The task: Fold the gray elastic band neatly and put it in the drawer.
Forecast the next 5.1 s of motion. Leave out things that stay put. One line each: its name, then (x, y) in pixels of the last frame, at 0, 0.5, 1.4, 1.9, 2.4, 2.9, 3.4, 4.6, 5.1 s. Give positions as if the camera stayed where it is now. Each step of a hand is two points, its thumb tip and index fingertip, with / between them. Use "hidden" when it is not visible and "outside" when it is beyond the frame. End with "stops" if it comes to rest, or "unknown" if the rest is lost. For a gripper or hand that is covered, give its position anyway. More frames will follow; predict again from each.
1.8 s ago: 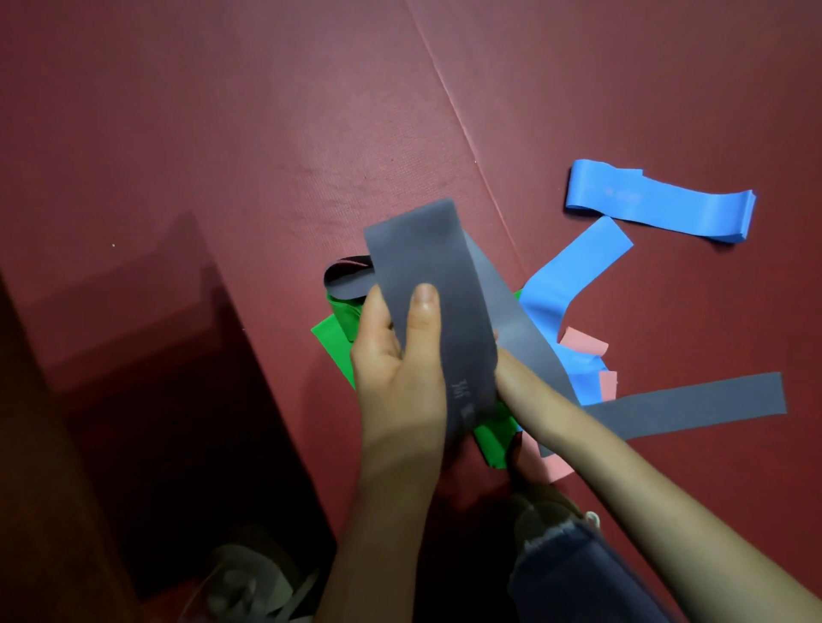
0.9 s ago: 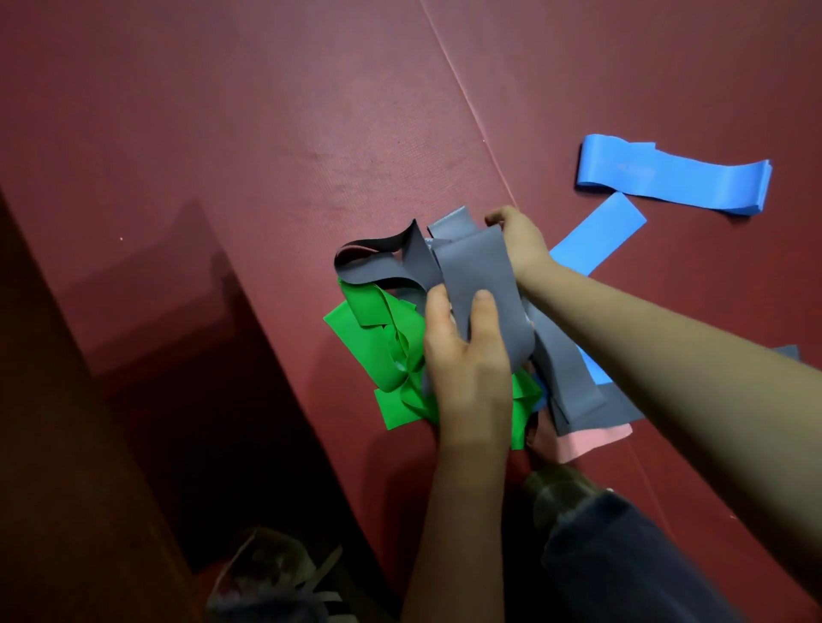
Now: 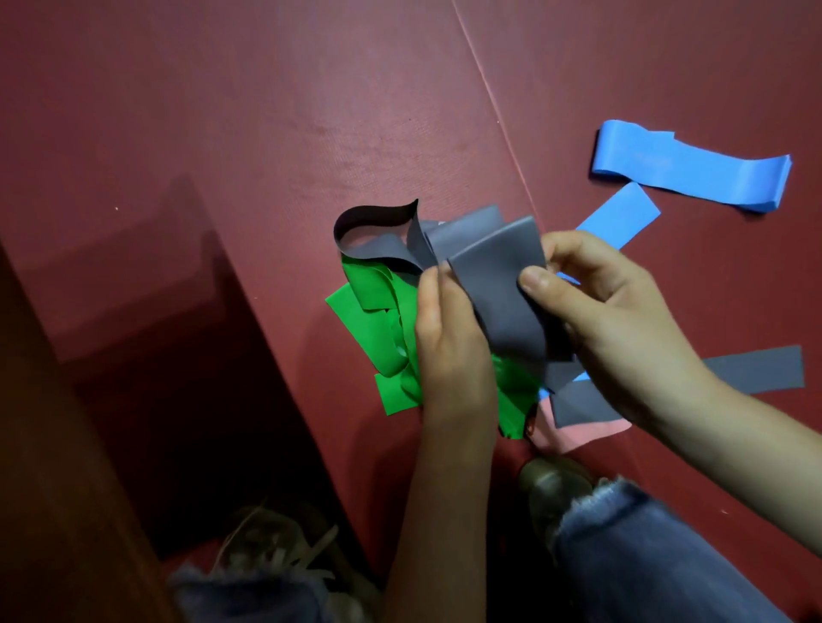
stack of gray elastic bands: (482, 276) (471, 254) (551, 273) (668, 300) (785, 361) (698, 326) (562, 288) (501, 287) (483, 286)
gray elastic band: (726, 372) (726, 372) (726, 372) (726, 372) (727, 383) (739, 382) outside hidden hidden
left hand: (458, 250)/(475, 248) (485, 257)/(490, 248) (554, 258)/(561, 253) (667, 288)/(697, 285) (775, 349)/outside (690, 310)/(728, 311) (547, 271)/(561, 251) unknown
right hand: (518, 275)/(521, 263) (483, 256)/(499, 250) (513, 351)/(490, 319) (720, 339)/(723, 317) (746, 366)/(769, 377) (767, 340)/(799, 352) (669, 242)/(705, 203) (491, 280)/(519, 243) unknown

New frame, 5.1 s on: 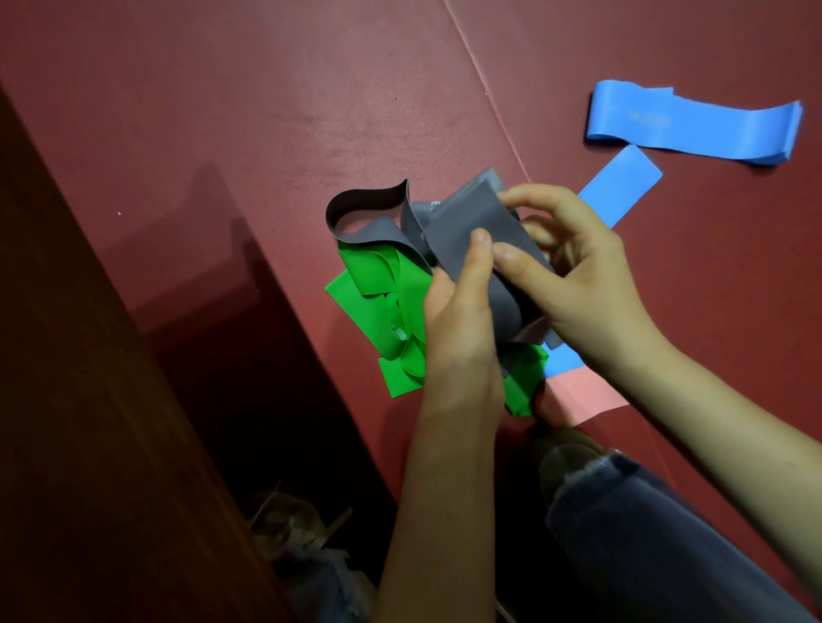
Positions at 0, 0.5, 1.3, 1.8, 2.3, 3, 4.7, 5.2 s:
stack of gray elastic bands: (471, 260) (460, 262) (450, 262) (465, 247) (462, 299) (431, 302) (512, 234) hidden
gray elastic band with lettering: (379, 221) (379, 221) (379, 221) (379, 221) (379, 221) (404, 195) hidden hidden

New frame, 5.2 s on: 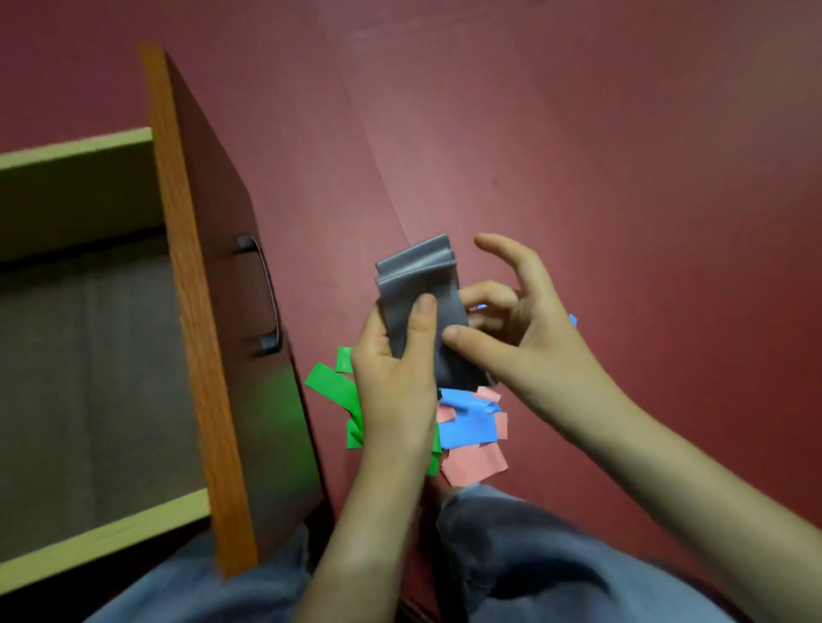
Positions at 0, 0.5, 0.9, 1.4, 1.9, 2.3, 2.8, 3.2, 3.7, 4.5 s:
stack of gray elastic bands: (434, 302) (401, 462) (367, 576) outside outside outside outside outside outside outside
right hand: (436, 337)/(463, 246) (409, 496)/(434, 461) (469, 558)/(451, 538) outside/(376, 617) unknown

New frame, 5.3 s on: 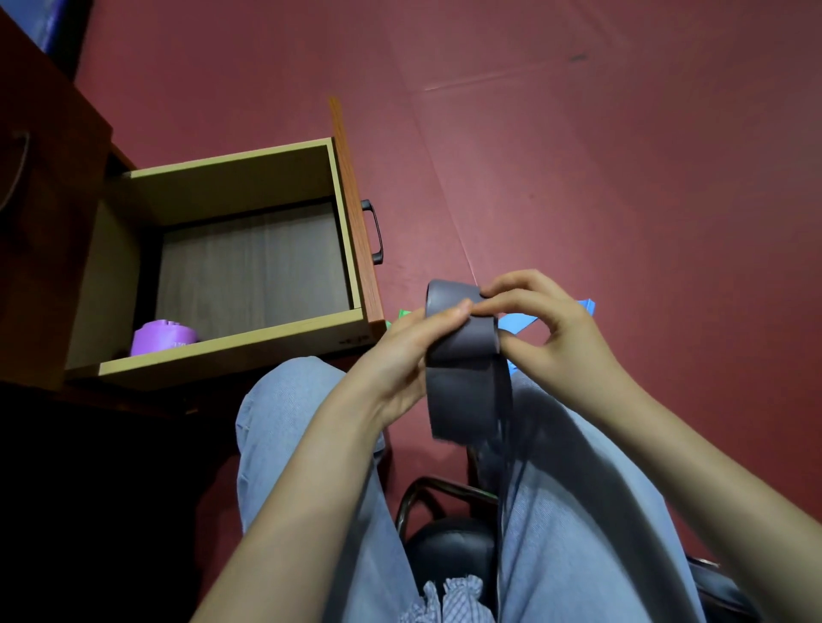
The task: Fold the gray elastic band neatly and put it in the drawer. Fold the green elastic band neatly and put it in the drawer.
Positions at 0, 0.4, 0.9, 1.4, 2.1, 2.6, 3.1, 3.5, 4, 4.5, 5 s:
stack of gray elastic bands: (462, 353) (457, 323) (471, 333) (465, 323) (412, 326) (289, 292) (202, 290) (172, 303) (168, 308) stops
left hand: (473, 303)/(493, 312) (467, 297)/(473, 281) (452, 273)/(486, 277) (414, 283)/(486, 321) (402, 297)/(400, 289) (283, 281)/(280, 268) (184, 294)/(175, 286) (177, 313)/(187, 314) (180, 313)/(188, 313) (273, 246)/(285, 244) (472, 304)/(487, 299)
right hand: (502, 334)/(464, 307) (475, 314)/(459, 316) (478, 315)/(464, 316) (470, 331)/(479, 292) (401, 326)/(402, 296) (292, 305)/(282, 282) (200, 287)/(197, 282) (161, 298)/(158, 291) (139, 304)/(161, 296) (267, 225)/(247, 230) (530, 336)/(518, 334)

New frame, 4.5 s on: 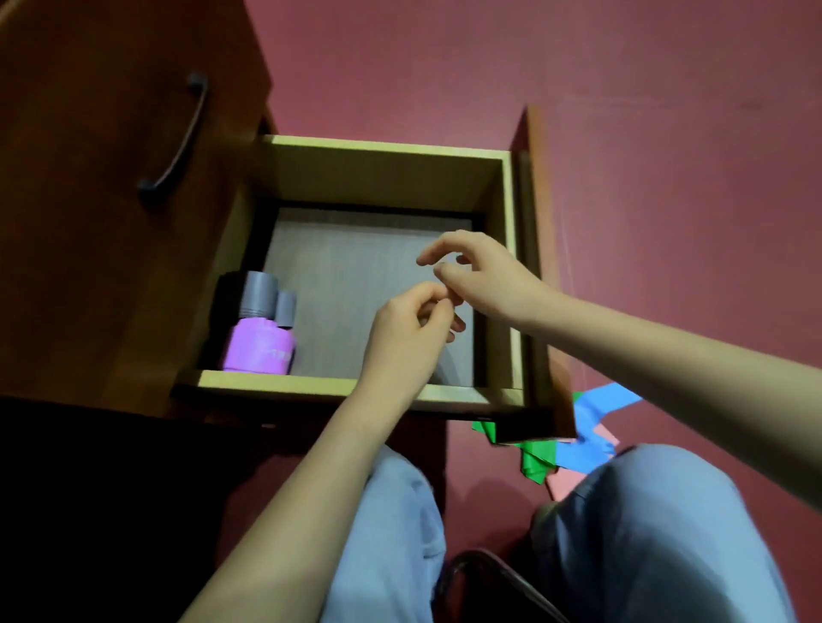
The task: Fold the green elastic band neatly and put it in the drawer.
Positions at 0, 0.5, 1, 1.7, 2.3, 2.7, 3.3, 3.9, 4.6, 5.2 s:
bunch of green elastic bands: (533, 456) (533, 456) (533, 456) (512, 392) (554, 411) (551, 397) (546, 388) (542, 374) (530, 378) (522, 382)
left hand: (455, 297)/(476, 301) (635, 406)/(658, 406) (569, 388)/(576, 384) (554, 404)/(558, 400) (554, 398)/(565, 395) (544, 378)/(557, 381) (544, 371)/(554, 369) (527, 357)/(539, 359) unknown
right hand: (448, 263)/(421, 262) (668, 445)/(650, 436) (521, 353)/(517, 348) (521, 387)/(510, 381) (550, 417)/(542, 403) (551, 404)/(554, 394) (544, 398)/(544, 393) (545, 404)/(536, 398) unknown

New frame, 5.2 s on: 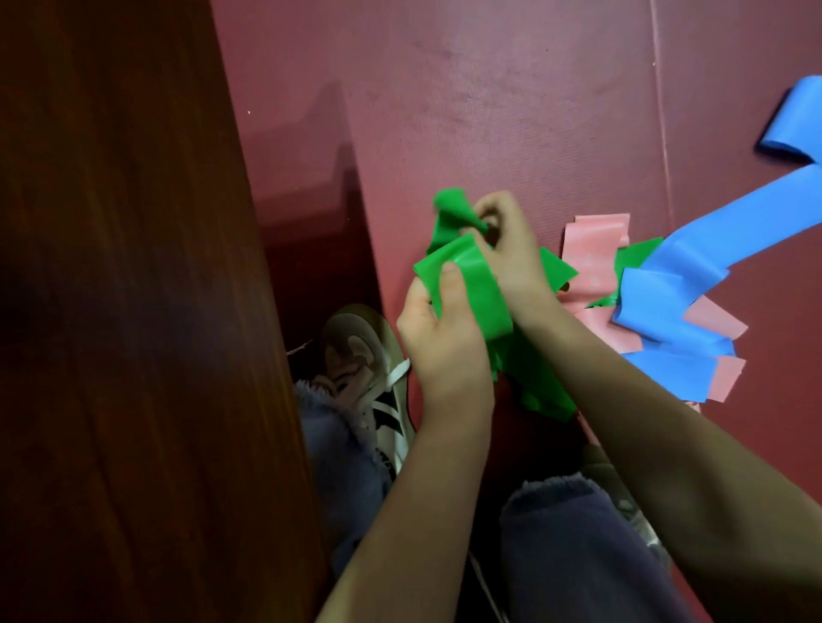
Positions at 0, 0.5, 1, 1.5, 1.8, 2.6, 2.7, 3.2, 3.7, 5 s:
bunch of green elastic bands: (475, 293) (503, 301) (505, 304) (504, 292) (498, 299) (544, 303) (540, 303) (529, 304) (513, 316) (526, 301)
green elastic band: (633, 259) (633, 259) (633, 259) (633, 259) (633, 259) (633, 259) (633, 272) (664, 260) (607, 303) hidden
blue elastic band: (719, 238) (719, 238) (719, 238) (719, 238) (719, 238) (775, 219) (769, 228) (752, 249) stops
left hand: (449, 265)/(464, 252) (473, 268)/(507, 262) (466, 240)/(523, 264) (475, 248)/(507, 255) (465, 228)/(505, 232) (535, 253)/(542, 271) (529, 251)/(546, 266) (504, 256)/(531, 259) (507, 274)/(532, 283) (483, 244)/(522, 267)
right hand: (456, 232)/(451, 222) (503, 281)/(509, 241) (511, 288)/(525, 246) (506, 353)/(515, 366) (512, 348)/(509, 361) (652, 260)/(668, 233) (654, 265)/(677, 245) (638, 237)/(663, 236) (575, 268)/(595, 251) (514, 287)/(533, 254)

